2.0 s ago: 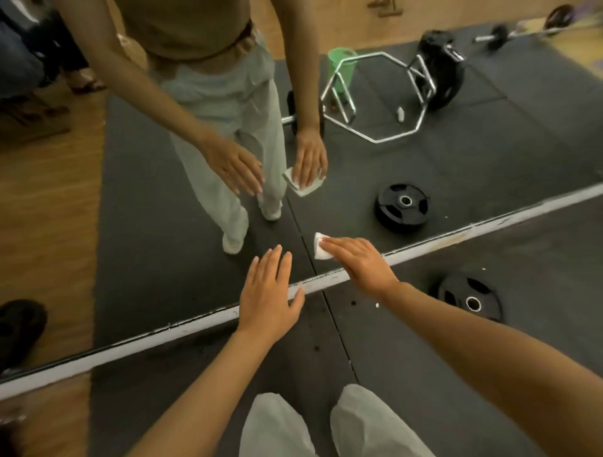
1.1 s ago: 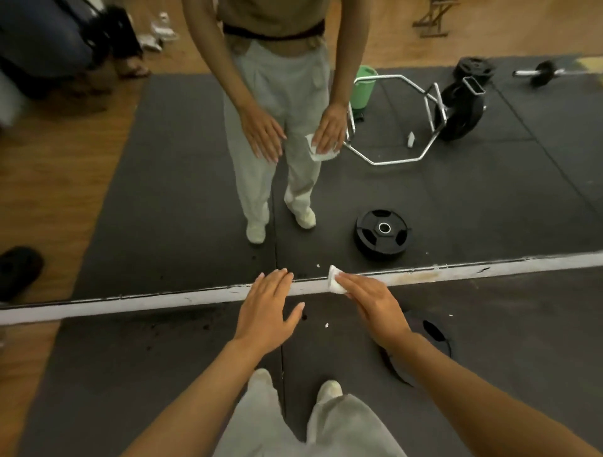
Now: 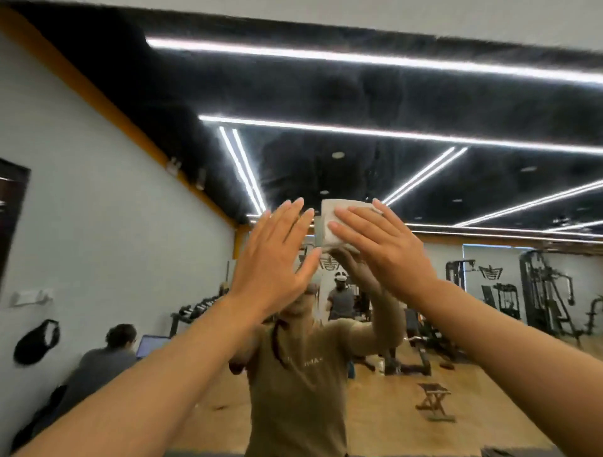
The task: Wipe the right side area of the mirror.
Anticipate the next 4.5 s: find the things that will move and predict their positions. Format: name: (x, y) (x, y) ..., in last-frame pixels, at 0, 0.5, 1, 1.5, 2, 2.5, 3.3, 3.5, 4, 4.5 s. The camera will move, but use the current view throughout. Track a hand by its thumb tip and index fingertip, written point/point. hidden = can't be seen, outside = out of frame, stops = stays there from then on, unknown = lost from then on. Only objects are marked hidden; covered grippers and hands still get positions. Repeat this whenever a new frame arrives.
folded white cleaning cloth: (347, 222) (339, 76) (318, 33) (354, 35) (468, 53) (379, 100) (372, 116) (356, 100) (333, 110) (310, 48)
left hand: (322, 246)/(312, 207) (310, 107)/(299, 70) (312, 85)/(300, 49) (311, 91)/(302, 54) (313, 94)/(302, 57) (313, 95)/(300, 58) (313, 92)/(301, 55) (310, 91)/(301, 54) (300, 85)/(302, 55) (278, 86)/(273, 49)
right hand: (348, 248)/(335, 219) (338, 110)/(333, 69) (314, 40)/(308, 16) (346, 38)/(342, 15) (446, 41)/(451, 37) (376, 118)/(361, 91) (367, 136)/(350, 109) (356, 111)/(337, 88) (335, 126)/(311, 105) (310, 58)/(294, 34)

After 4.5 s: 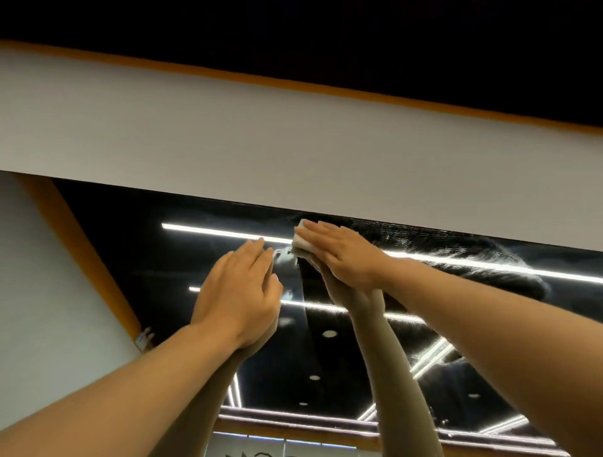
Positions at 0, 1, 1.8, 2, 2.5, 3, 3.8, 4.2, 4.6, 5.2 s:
folded white cleaning cloth: (313, 236) (325, 253) (447, 293) (490, 379) (510, 302) (564, 377) outside (582, 373) outside outside
left hand: (273, 272)/(272, 234) (277, 270)/(273, 242) (313, 295)/(292, 261) (305, 294)/(294, 257) (337, 304)/(291, 260) (335, 305)/(290, 260) (368, 379)/(340, 332) outside/(392, 450) outside/(382, 451) outside/(384, 454)
right hand: (313, 245)/(297, 223) (322, 260)/(306, 248) (443, 301)/(419, 275) (495, 421)/(449, 371) (511, 310)/(485, 293) (557, 398)/(520, 348) outside (587, 407)/(534, 360) outside outside

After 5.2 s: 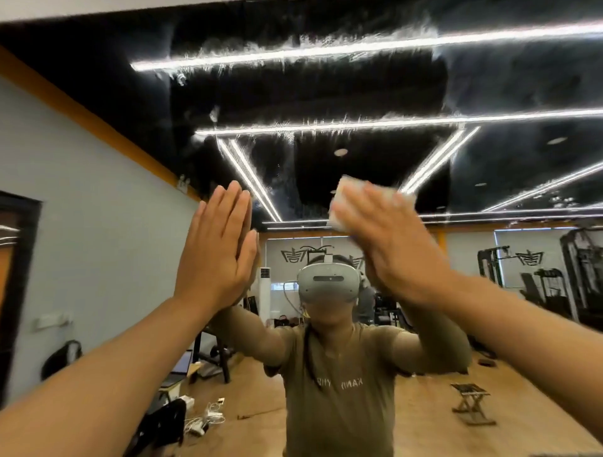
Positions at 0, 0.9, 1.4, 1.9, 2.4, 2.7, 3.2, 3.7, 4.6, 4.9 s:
folded white cleaning cloth: (367, 204) (313, 191) (292, 199) (272, 174) (218, 199) (231, 84) (183, 275) (193, 150) (269, 160) (262, 296)
left hand: (252, 228)/(243, 188) (252, 229)/(242, 189) (251, 231)/(242, 191) (213, 217)/(209, 178) (133, 234)/(128, 197) (132, 233)/(127, 197) (131, 235)/(128, 197) (129, 233)/(127, 196) (143, 238)/(127, 196) (149, 242)/(125, 197)
right hand: (369, 242)/(337, 204) (313, 221)/(285, 187) (304, 221)/(269, 200) (268, 204)/(244, 172) (232, 219)/(187, 201) (225, 104)/(204, 68) (199, 302)/(156, 292) (192, 179)/(173, 147) (266, 181)/(250, 150) (272, 330)/(233, 295)

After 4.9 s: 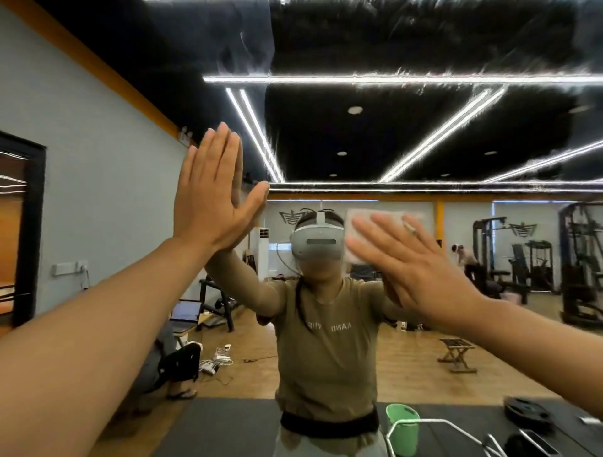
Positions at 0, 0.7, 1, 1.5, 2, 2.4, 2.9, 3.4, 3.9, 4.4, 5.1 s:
folded white cleaning cloth: (380, 236) (493, 135) (482, 288) (548, 169) (559, 340) (548, 287) (520, 418) (505, 356) (436, 379) (405, 343) outside
left hand: (264, 179)/(232, 131) (269, 183)/(234, 133) (280, 179)/(234, 131) (283, 183)/(235, 131) (280, 183)/(234, 132) (289, 232)/(248, 193) (274, 446)/(225, 392) (266, 448)/(225, 392) stops
right hand: (387, 269)/(351, 234) (489, 160)/(466, 124) (487, 322)/(454, 281) (533, 196)/(517, 155) (538, 371)/(533, 324) (534, 320)/(516, 272) outside/(495, 402) (500, 392)/(476, 340) (436, 418)/(413, 369) (413, 379)/(379, 334) outside

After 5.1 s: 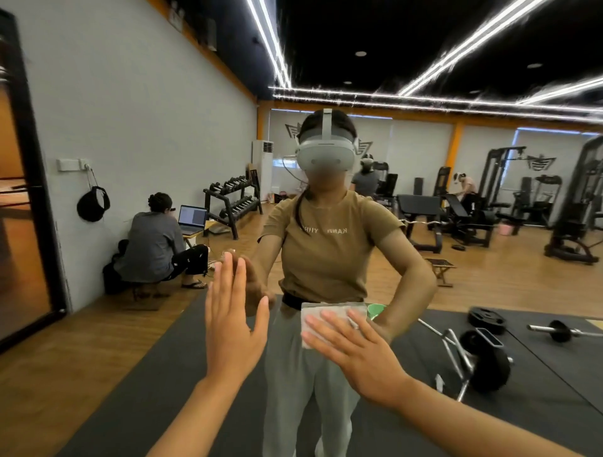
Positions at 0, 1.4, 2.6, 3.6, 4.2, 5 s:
folded white cleaning cloth: (334, 325) (306, 180) (369, 342) (483, 357) (486, 383) (337, 292)
left hand: (266, 296)/(238, 256) (231, 334)/(232, 266) (267, 303)/(234, 263) (275, 303)/(235, 264) (272, 302)/(235, 263) (242, 316)/(239, 271)
right hand: (346, 350)/(307, 325) (296, 206)/(282, 169) (384, 356)/(348, 335) (457, 357)/(484, 344) (465, 392)/(498, 371) (335, 320)/(327, 284)

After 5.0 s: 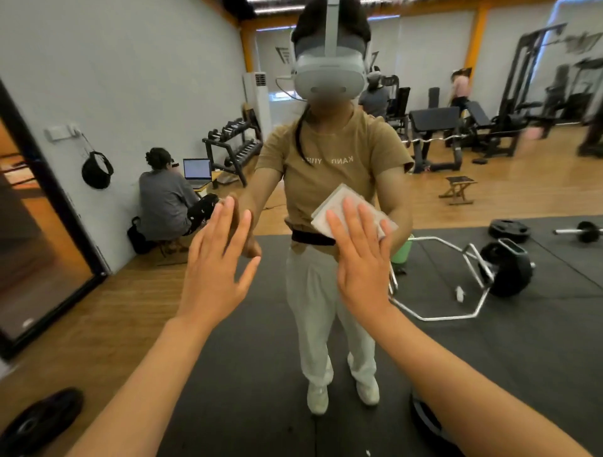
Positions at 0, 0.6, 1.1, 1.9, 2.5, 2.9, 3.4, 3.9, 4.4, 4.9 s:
folded white cleaning cloth: (351, 216) (309, 289) (331, 324) (355, 352) (410, 329) (490, 322) (377, 375) (472, 361) (457, 369) (379, 411)
left hand: (255, 253)/(242, 208) (251, 260)/(242, 221) (289, 349)/(272, 315) (304, 340)/(275, 317) (306, 345)/(275, 322) (306, 345)/(275, 320) (307, 344)/(277, 320) (307, 346)/(276, 319) (306, 344)/(275, 320) (303, 335)/(274, 315)
right hand: (352, 245)/(339, 208) (319, 301)/(288, 282) (344, 337)/(309, 324) (346, 364)/(335, 353) (393, 339)/(391, 324) (472, 333)/(473, 307) (387, 387)/(361, 382) (457, 367)/(466, 347) (452, 377)/(445, 361) (388, 422)/(365, 417)

